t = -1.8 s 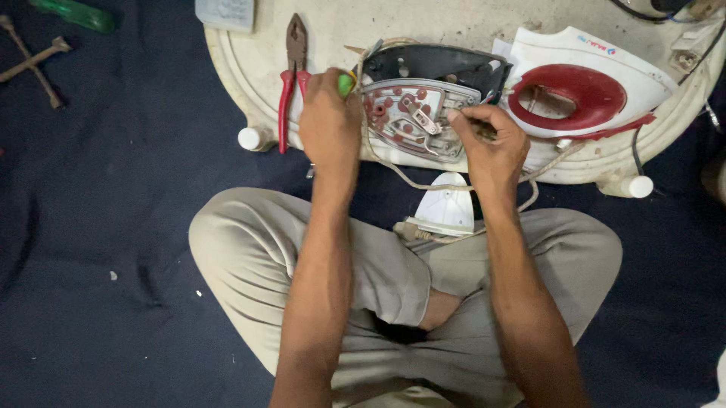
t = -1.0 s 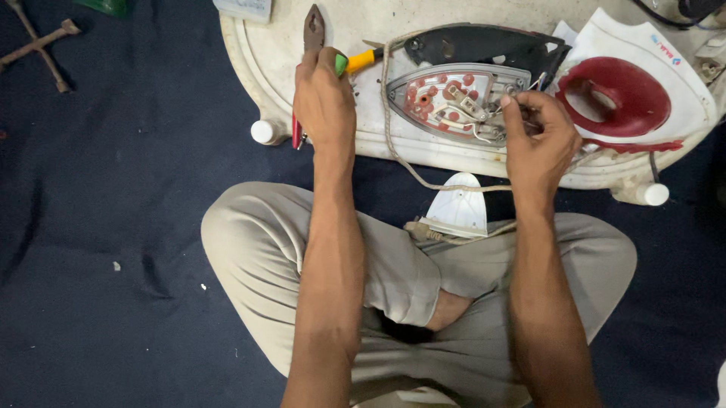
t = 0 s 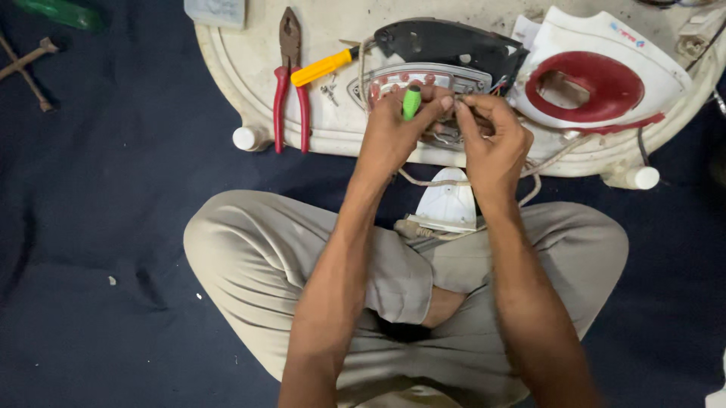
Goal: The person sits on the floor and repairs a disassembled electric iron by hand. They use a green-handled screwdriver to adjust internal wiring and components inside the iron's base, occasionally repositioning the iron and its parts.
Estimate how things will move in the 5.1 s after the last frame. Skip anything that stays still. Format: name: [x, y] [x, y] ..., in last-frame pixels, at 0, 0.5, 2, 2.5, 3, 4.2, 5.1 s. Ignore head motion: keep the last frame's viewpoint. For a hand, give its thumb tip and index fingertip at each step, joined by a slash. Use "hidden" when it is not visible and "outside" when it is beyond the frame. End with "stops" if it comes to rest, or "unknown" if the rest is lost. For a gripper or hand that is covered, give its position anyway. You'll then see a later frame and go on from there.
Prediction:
green-handled screwdriver: [411, 104] [408, 99] [420, 116] [404, 102] [413, 109] [434, 110] [432, 114]
left hand: [448, 99]/[451, 99] [446, 91]/[454, 95] [466, 129]/[475, 117] [446, 96]/[447, 82] [450, 102]/[454, 94] [461, 104]/[459, 96] [463, 109]/[464, 97]
right hand: [462, 107]/[469, 99] [468, 110]/[468, 99] [470, 112]/[473, 98] [469, 112]/[472, 100] [466, 108]/[473, 95] [466, 116]/[465, 104] [473, 118]/[470, 111]

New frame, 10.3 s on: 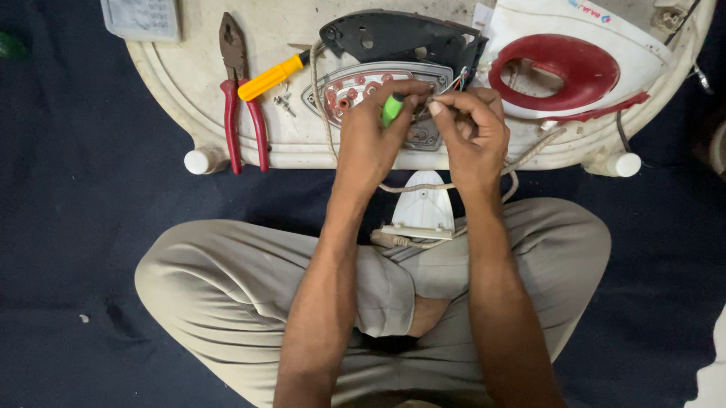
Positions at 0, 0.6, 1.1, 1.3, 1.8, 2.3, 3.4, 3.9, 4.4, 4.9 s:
green-handled screwdriver: [391, 110] [400, 103] [402, 101] [406, 100] [392, 102] [372, 107] [374, 125] [382, 156] [382, 172] [375, 140]
metal iron soleplate: [380, 96] [378, 94] [382, 95] [381, 97] [389, 98] [410, 111] [427, 150] [419, 152] [429, 153] [437, 134]
black plastic iron cover: [402, 39] [402, 39] [402, 39] [402, 39] [403, 43] [416, 47] [427, 62] [421, 77] [432, 96] [441, 77]
white and red iron housing: [571, 62] [571, 62] [571, 62] [571, 62] [556, 67] [549, 56] [531, 61] stops
left hand: [416, 99]/[425, 83] [426, 88]/[425, 76] [431, 93]/[425, 82] [432, 93]/[422, 87] [423, 94]/[419, 83] [420, 107]/[423, 95] [413, 113]/[429, 107] [385, 106]/[413, 124] [385, 123]/[410, 131] [402, 139]/[420, 133]
right hand: [433, 110]/[439, 100] [439, 108]/[446, 98] [442, 113]/[447, 106] [437, 113]/[442, 105] [431, 118]/[438, 107] [437, 135]/[444, 123] [449, 137]/[460, 112] [434, 169]/[438, 145] [442, 182]/[448, 167] [446, 171]/[454, 152]

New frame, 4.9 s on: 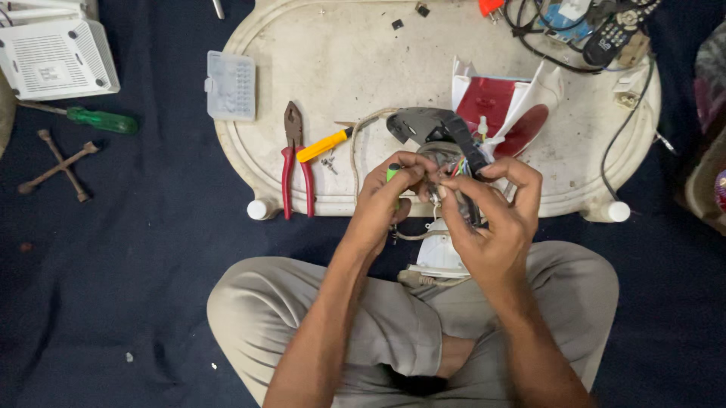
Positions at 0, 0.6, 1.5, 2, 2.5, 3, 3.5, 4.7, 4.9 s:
green-handled screwdriver: [392, 177] [394, 191] [395, 197] [393, 195] [399, 192] [402, 189] [399, 188] [386, 181] [387, 180]
metal iron soleplate: [440, 170] [437, 173] [426, 175] [427, 174] [427, 177] [425, 179] [423, 180] [425, 172] [424, 171]
black plastic iron cover: [441, 129] [441, 135] [433, 144] [434, 142] [435, 141] [435, 138] [432, 137] [440, 152] [438, 150]
white and red iron housing: [505, 111] [505, 111] [505, 111] [505, 111] [505, 111] [505, 111] [505, 111] [574, 106] [554, 98]
braided power cord: [425, 236] [425, 236] [425, 236] [425, 236] [425, 236] [425, 236] [425, 236] [576, 212] [599, 200]
left hand: [413, 176]/[428, 172] [439, 201]/[433, 180] [443, 204]/[438, 191] [440, 201]/[439, 188] [441, 193]/[436, 188] [442, 195]/[428, 184] [439, 190]/[423, 183] [424, 179]/[414, 172] [427, 175]/[416, 170]
right hand: [448, 197]/[453, 181] [457, 203]/[461, 184] [456, 203]/[458, 192] [455, 207]/[456, 189] [449, 211]/[456, 189] [449, 212]/[482, 189] [487, 206]/[488, 194] [528, 154]/[526, 141] [514, 141]/[524, 128]

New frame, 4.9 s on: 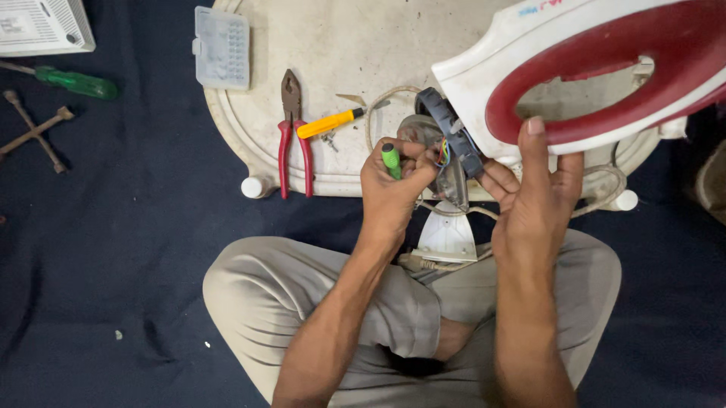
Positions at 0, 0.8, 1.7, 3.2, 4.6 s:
green-handled screwdriver: [391, 161] [385, 157] [391, 159] [396, 157] [375, 140]
metal iron soleplate: [431, 153] [427, 150] [429, 155] [430, 153] [428, 139]
black plastic iron cover: [448, 130] [444, 137] [448, 138] [449, 136] [425, 101]
white and red iron housing: [584, 77] [511, 101] [503, 89] [498, 86] [477, 67]
braided power cord: [613, 190] [601, 186] [602, 166] [615, 114] [595, 107]
left hand: [434, 157]/[422, 151] [428, 155]/[414, 151] [431, 163]/[419, 153] [440, 165]/[420, 153] [415, 131]/[413, 134]
right hand: [537, 123]/[543, 110] [476, 162]/[522, 137] [497, 144]/[532, 127] [492, 131]/[486, 115] [451, 136]/[460, 106]

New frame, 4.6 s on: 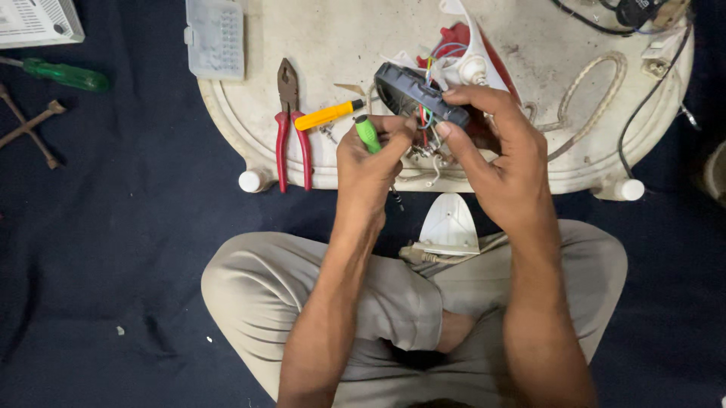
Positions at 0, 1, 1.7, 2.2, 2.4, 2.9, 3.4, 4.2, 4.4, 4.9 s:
green-handled screwdriver: [369, 136] [381, 145] [379, 151] [378, 150] [378, 150] [379, 149] [379, 145] [378, 145] [382, 136] [354, 131]
metal iron soleplate: [422, 134] [439, 131] [440, 129] [440, 127] [440, 125] [443, 125] [441, 122] [437, 115] [436, 120] [443, 120]
black plastic iron cover: [419, 94] [438, 91] [434, 88] [434, 86] [437, 86] [434, 82] [432, 80] [434, 75] [435, 77] [441, 75]
white and red iron housing: [471, 59] [485, 56] [475, 55] [476, 56] [477, 56] [473, 56] [470, 55] [471, 53] [479, 54] [492, 49]
left hand: [409, 126]/[408, 130] [422, 133]/[422, 130] [426, 139]/[422, 124] [424, 140]/[422, 125] [420, 141]/[423, 126] [426, 140]/[422, 125] [429, 137]/[422, 122] [425, 132]/[422, 115] [403, 139]/[413, 116] [384, 129]/[364, 91]
right hand: [446, 130]/[454, 99] [434, 147]/[441, 126] [430, 148]/[442, 118] [431, 150]/[441, 120] [435, 147]/[443, 119] [436, 143]/[442, 119] [443, 140]/[442, 117] [450, 133]/[441, 113] [438, 142]/[444, 113] [441, 138]/[451, 111]

